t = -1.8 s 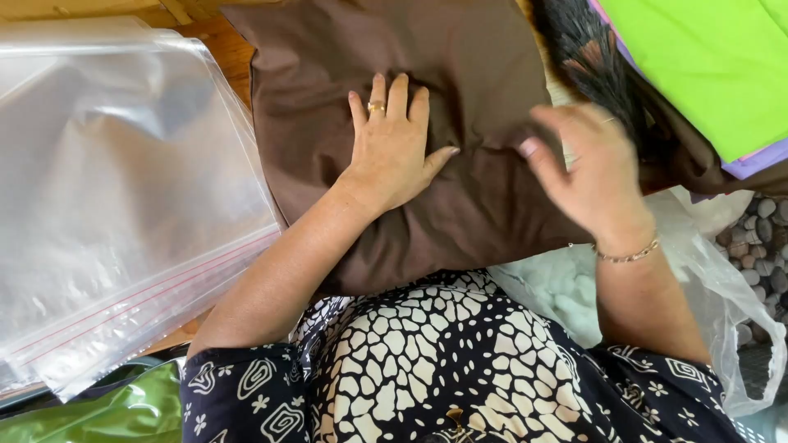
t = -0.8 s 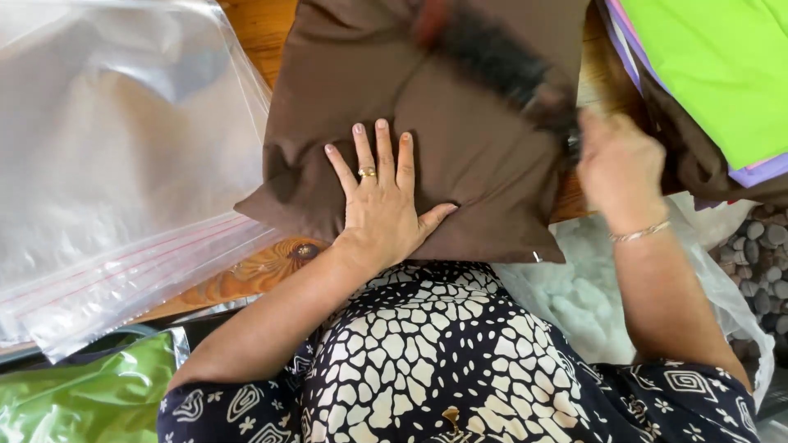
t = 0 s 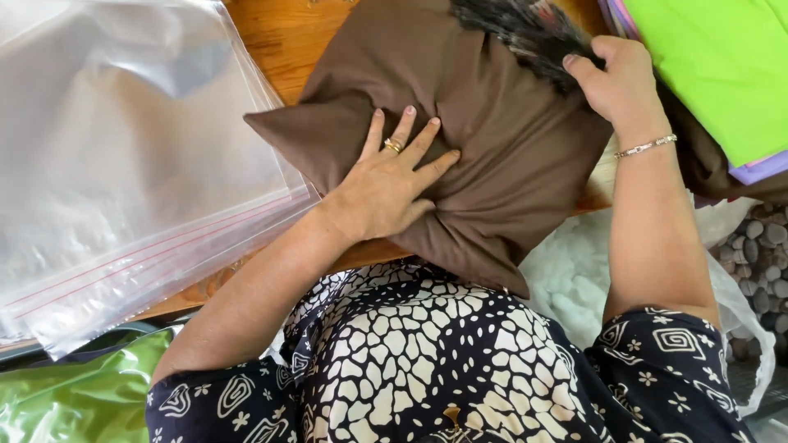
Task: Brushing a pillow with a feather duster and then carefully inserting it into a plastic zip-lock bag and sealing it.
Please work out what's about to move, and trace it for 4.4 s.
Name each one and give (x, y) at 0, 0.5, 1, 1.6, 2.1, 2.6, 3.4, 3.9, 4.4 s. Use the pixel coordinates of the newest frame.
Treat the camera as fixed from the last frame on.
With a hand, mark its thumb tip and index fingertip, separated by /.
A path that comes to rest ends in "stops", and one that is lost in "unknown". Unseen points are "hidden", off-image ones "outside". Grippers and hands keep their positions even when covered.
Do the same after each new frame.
brown pillow: (456, 129) (495, 107) (430, 126) (425, 119) (434, 114) (438, 107) (456, 108) (453, 102) (444, 105)
black and red feather duster: (523, 27) (400, 155) (576, 54) (528, 27) (608, 24) (631, 71) (450, 195) (453, 152) (424, 104)
left hand: (434, 207)/(457, 152) (469, 185)/(450, 114) (439, 195)/(416, 156) (422, 123)/(355, 62) (400, 99)/(346, 62) (462, 173)/(417, 87) (444, 170)/(392, 78) (460, 170)/(393, 171) (461, 173)/(392, 85)
right hand: (568, 59)/(615, 67) (527, 209)/(506, 178) (630, 141)/(622, 86) (576, 97)/(566, 46) (638, 77)/(636, 50) (653, 158)/(656, 120) (531, 270)/(507, 223) (557, 226)/(537, 193) (526, 145)/(502, 117)

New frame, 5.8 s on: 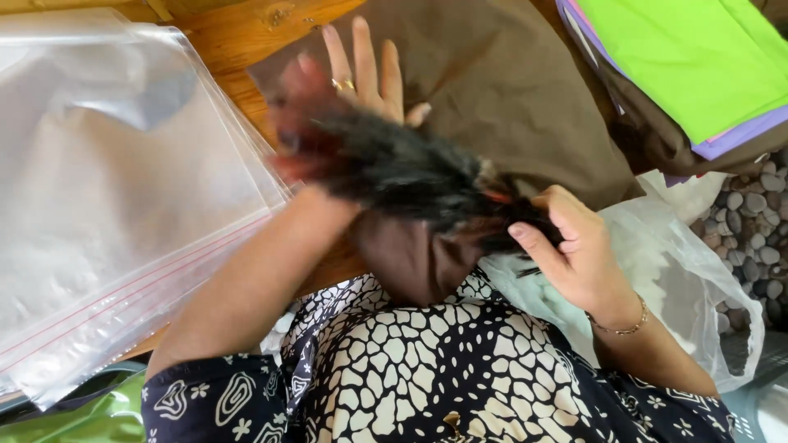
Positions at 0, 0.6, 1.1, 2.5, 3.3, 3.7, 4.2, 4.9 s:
brown pillow: (449, 111) (413, 141) (416, 136) (411, 134) (415, 132) (410, 135) (418, 135) (436, 137)
black and red feather duster: (412, 178) (569, 72) (557, 41) (512, 29) (219, 90) (346, 8) (531, 62) (558, 57)
left hand: (422, 111)/(389, 41) (403, 205)/(380, 122) (454, 188)/(432, 124) (404, 120)/(366, 79) (404, 144)/(395, 106) (412, 139)/(376, 89) (410, 142)/(366, 97) (360, 114)/(325, 111)
right hand: (518, 224)/(519, 217) (617, 131)/(610, 104) (596, 107)/(591, 86) (586, 116)/(588, 94) (469, 160)/(414, 139) (506, 90)/(480, 39) (590, 144)/(578, 105) (523, 81)/(546, 106)

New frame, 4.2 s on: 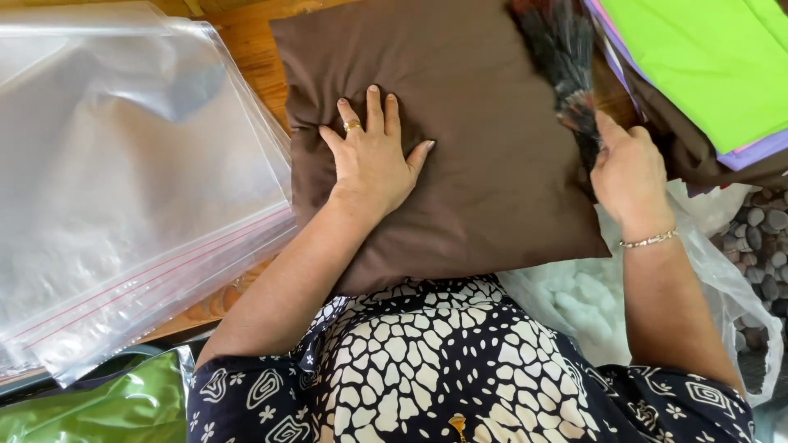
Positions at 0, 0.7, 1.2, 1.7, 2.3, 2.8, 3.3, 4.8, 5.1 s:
brown pillow: (437, 135) (455, 138) (419, 28) (426, 108) (416, 139) (425, 134) (429, 130) (406, 116) (410, 118)
black and red feather duster: (564, 62) (594, 56) (594, 56) (597, 55) (441, 102) (438, 27) (551, 21) (328, 88) (403, 70)
left hand: (430, 141)/(387, 96) (382, 112)/(347, 108) (280, 56)/(279, 64) (449, 158)/(428, 121) (476, 161)/(495, 108) (460, 155)/(438, 102) (457, 155)/(438, 100) (451, 182)/(410, 89) (442, 147)/(417, 112)
right hand: (611, 151)/(600, 111) (545, 85)/(567, 111) (641, 28)/(660, 4) (595, 143)/(628, 109) (569, 184)/(548, 149) (538, 140)/(520, 98) (608, 95)/(602, 62) (471, 167)/(444, 134) (499, 155)/(499, 135)

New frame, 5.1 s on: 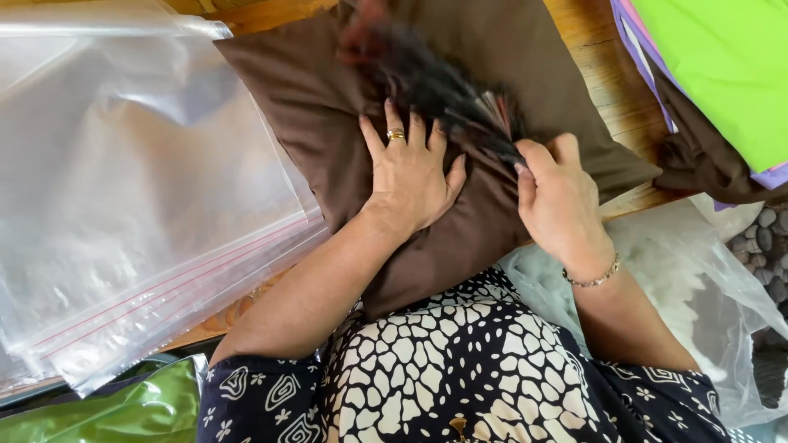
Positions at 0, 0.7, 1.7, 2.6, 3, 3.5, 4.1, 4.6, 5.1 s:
brown pillow: (431, 129) (467, 147) (437, 149) (410, 126) (387, 134) (388, 143) (437, 138) (440, 135) (450, 158)
black and red feather duster: (437, 92) (632, 49) (559, 64) (597, 23) (569, 51) (452, 99) (404, 111) (594, 66) (545, 116)
left hand: (464, 160)/(437, 122) (460, 179)/(440, 175) (462, 151)/(435, 98) (434, 175)/(404, 184) (439, 142)/(407, 83) (409, 144)/(393, 104) (470, 150)/(426, 127) (483, 167)/(468, 104) (467, 160)/(462, 121)
right hand: (522, 170)/(522, 149) (611, 33)/(613, 40) (613, 142)/(605, 107) (576, 38)/(597, 26) (606, 123)/(598, 87) (498, 198)/(521, 148) (524, 189)/(505, 146) (613, 147)/(632, 133) (617, 215)/(625, 186)

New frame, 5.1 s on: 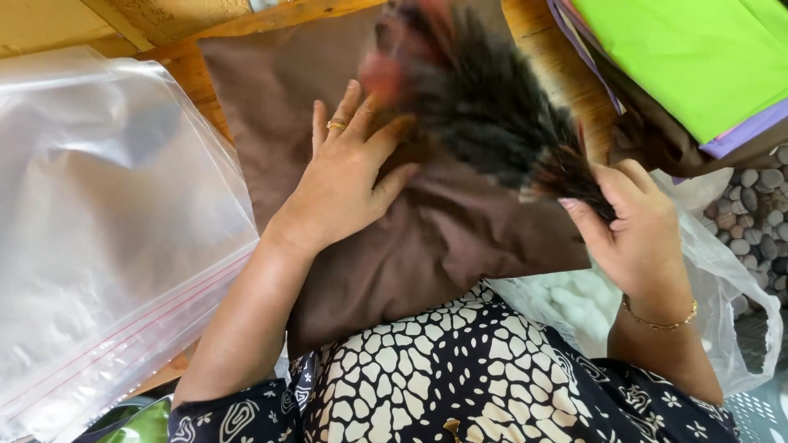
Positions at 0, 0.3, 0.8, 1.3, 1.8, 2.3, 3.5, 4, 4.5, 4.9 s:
brown pillow: (394, 166) (386, 165) (386, 164) (391, 162) (391, 134) (381, 128) (378, 122) (388, 146) (431, 182) (424, 174)
black and red feather duster: (486, 111) (404, 134) (434, 78) (521, 48) (478, 35) (393, 90) (511, 62) (557, 38) (518, 55) (352, 174)
left hand: (411, 166)/(401, 128) (432, 201)/(400, 116) (434, 203)/(410, 128) (420, 165)/(382, 104) (353, 109)/(349, 85) (441, 184)/(402, 117) (455, 209)/(407, 110) (437, 224)/(431, 228) (445, 194)/(418, 122) (445, 201)/(418, 133)
right hand: (567, 204)/(571, 174) (524, 174)/(495, 146) (541, 165)/(520, 120) (544, 129)/(549, 124) (528, 112)/(543, 71) (492, 172)/(472, 136) (563, 147)/(558, 114) (614, 94)/(606, 61) (580, 121)/(569, 95) (470, 148)/(441, 137)

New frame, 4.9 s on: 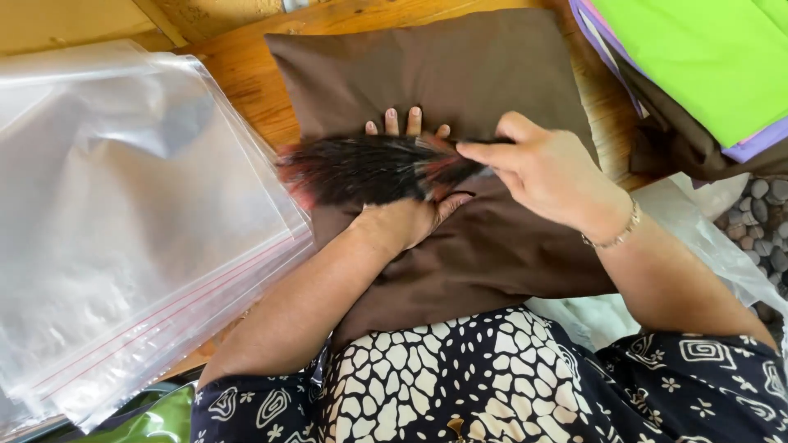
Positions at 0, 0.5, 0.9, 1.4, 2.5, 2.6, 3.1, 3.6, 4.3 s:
brown pillow: (449, 172) (450, 166) (460, 174) (425, 85) (420, 103) (419, 105) (424, 109) (404, 140) (420, 145)
black and red feather duster: (382, 170) (415, 103) (533, 43) hidden (570, 49) (529, 53) (556, 60) (571, 65) (486, 38)
left hand: (470, 198)/(445, 132) (470, 185)/(423, 149) (411, 138)/(349, 84) (410, 104)/(344, 46) (457, 166)/(419, 104) (440, 163)/(393, 90) (488, 216)/(462, 119) (453, 183)/(446, 160) (467, 195)/(457, 133)
right hand: (498, 147)/(470, 136) (518, 143)/(504, 124) (546, 127)/(562, 111) unknown

